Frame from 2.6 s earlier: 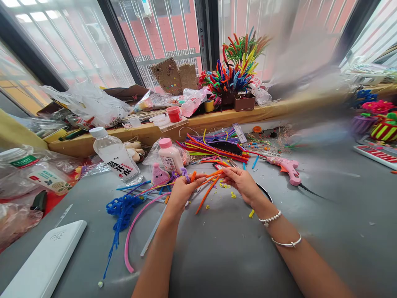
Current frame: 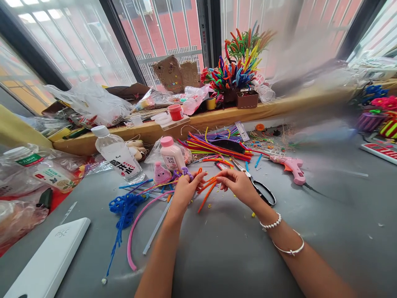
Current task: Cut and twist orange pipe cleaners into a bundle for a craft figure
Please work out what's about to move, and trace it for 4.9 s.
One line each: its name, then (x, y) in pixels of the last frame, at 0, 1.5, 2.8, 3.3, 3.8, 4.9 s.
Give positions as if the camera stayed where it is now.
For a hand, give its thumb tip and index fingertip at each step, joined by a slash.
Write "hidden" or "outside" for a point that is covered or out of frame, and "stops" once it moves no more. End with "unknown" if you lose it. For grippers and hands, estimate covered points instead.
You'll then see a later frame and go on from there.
bundle of folded orange pipe cleaners: (203, 179) (211, 181) (214, 180) (217, 183) (216, 183) (218, 179)
left hand: (208, 175)/(208, 178) (215, 187)/(220, 185) (222, 185)/(217, 186) (222, 185)/(219, 185) (222, 182)/(222, 184) (225, 188)/(225, 191)
right hand: (217, 178)/(216, 180) (217, 178)/(217, 179) (222, 176)/(217, 168) (220, 178)/(213, 173) (221, 177)/(215, 175) (225, 172)/(222, 170)

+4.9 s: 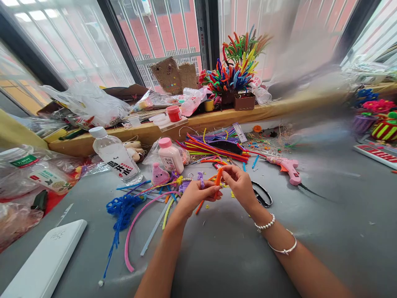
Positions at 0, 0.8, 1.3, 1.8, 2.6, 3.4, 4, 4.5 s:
bundle of folded orange pipe cleaners: (215, 180) (218, 175) (219, 179) (218, 182) (214, 185) (205, 174) (205, 171) (203, 174)
left hand: (223, 189)/(222, 191) (217, 182)/(216, 184) (221, 187)/(220, 189) (221, 183)/(221, 184) (218, 182)/(217, 184) (205, 173)/(204, 172) (205, 172)/(206, 170) (196, 167)/(202, 170)
right hand: (222, 173)/(220, 171) (228, 168)/(225, 164) (225, 169)/(223, 166) (221, 174)/(217, 169) (217, 177)/(214, 172) (217, 175)/(211, 174) (209, 183)/(206, 184) (208, 186)/(204, 186)

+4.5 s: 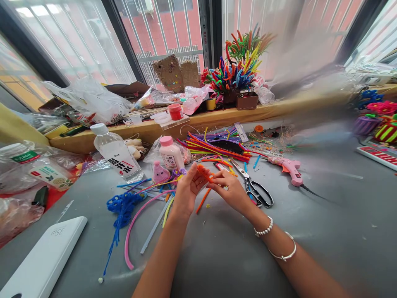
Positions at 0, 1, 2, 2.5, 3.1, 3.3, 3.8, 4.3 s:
bundle of folded orange pipe cleaners: (205, 173) (205, 176) (209, 177) (205, 174) (188, 172) (190, 171) (187, 171) (198, 177)
orange pipe cleaner: (205, 196) (205, 196) (205, 196) (205, 196) (205, 196) (205, 196) (208, 185) (213, 178)
left hand: (197, 166)/(204, 169) (195, 165)/(199, 169) (205, 170)/(205, 171) (203, 170)/(204, 171) (190, 166)/(186, 163) (194, 167)/(190, 164) (196, 169)/(192, 167) (211, 181)/(205, 178)
right hand: (209, 185)/(205, 185) (217, 175)/(216, 178) (216, 175)/(211, 179) (211, 181)/(209, 190) (221, 180)/(217, 179) (215, 195)/(209, 193) (216, 185)/(212, 185) (218, 178)/(215, 179)

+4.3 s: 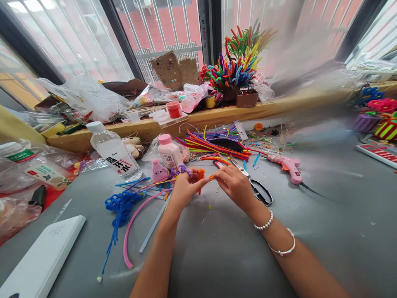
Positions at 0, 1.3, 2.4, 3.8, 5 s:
bundle of folded orange pipe cleaners: (197, 175) (194, 173) (186, 169) (199, 174) (197, 171)
orange pipe cleaner: (212, 177) (216, 163) (211, 157) (224, 171) (212, 175)
left hand: (210, 180)/(204, 176) (207, 173)/(200, 173) (199, 171)/(192, 169) (211, 176)/(204, 173) (208, 175)/(202, 169)
right hand: (217, 177)/(214, 178) (226, 167)/(226, 160) (225, 166)/(222, 170) (227, 165)/(222, 164) (219, 175)/(216, 178)

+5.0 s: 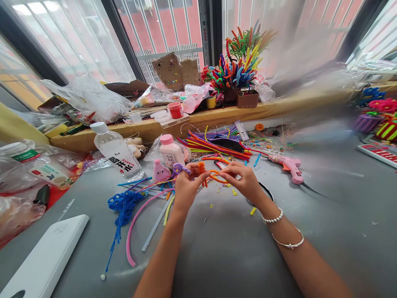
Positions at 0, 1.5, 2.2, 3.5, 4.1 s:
bundle of folded orange pipe cleaners: (199, 171) (191, 169) (191, 170) (210, 179) (210, 179)
orange pipe cleaner: (215, 175) (212, 174) (211, 174) (216, 186) (215, 186)
left hand: (210, 174)/(204, 169) (202, 170)/(195, 167) (202, 169)/(195, 168) (218, 186)/(216, 178) (220, 182)/(219, 181)

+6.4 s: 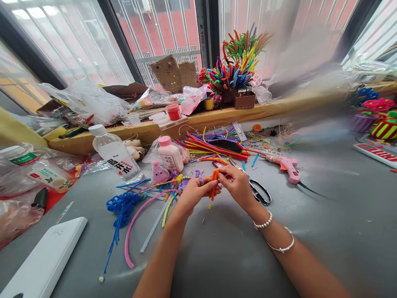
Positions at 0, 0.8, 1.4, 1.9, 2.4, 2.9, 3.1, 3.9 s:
bundle of folded orange pipe cleaners: (213, 183) (209, 182) (217, 176) (216, 185) (214, 182) (201, 170) (198, 171) (203, 172)
orange pipe cleaner: (215, 183) (218, 175) (222, 173) (217, 185) (215, 182) (203, 170) (201, 170) (204, 172)
left hand: (219, 182)/(220, 186) (219, 189)/(219, 191) (217, 187)/(217, 187) (218, 186)/(220, 186) (217, 183)/(218, 184) (201, 169)/(201, 170) (193, 167)/(195, 167) (203, 170)/(204, 171)
right hand: (219, 175)/(213, 175) (224, 169)/(217, 167) (228, 165)/(222, 162) (218, 173)/(211, 172) (217, 173)/(210, 171) (219, 170)/(215, 175) (218, 170)/(214, 178) (212, 178)/(206, 180)

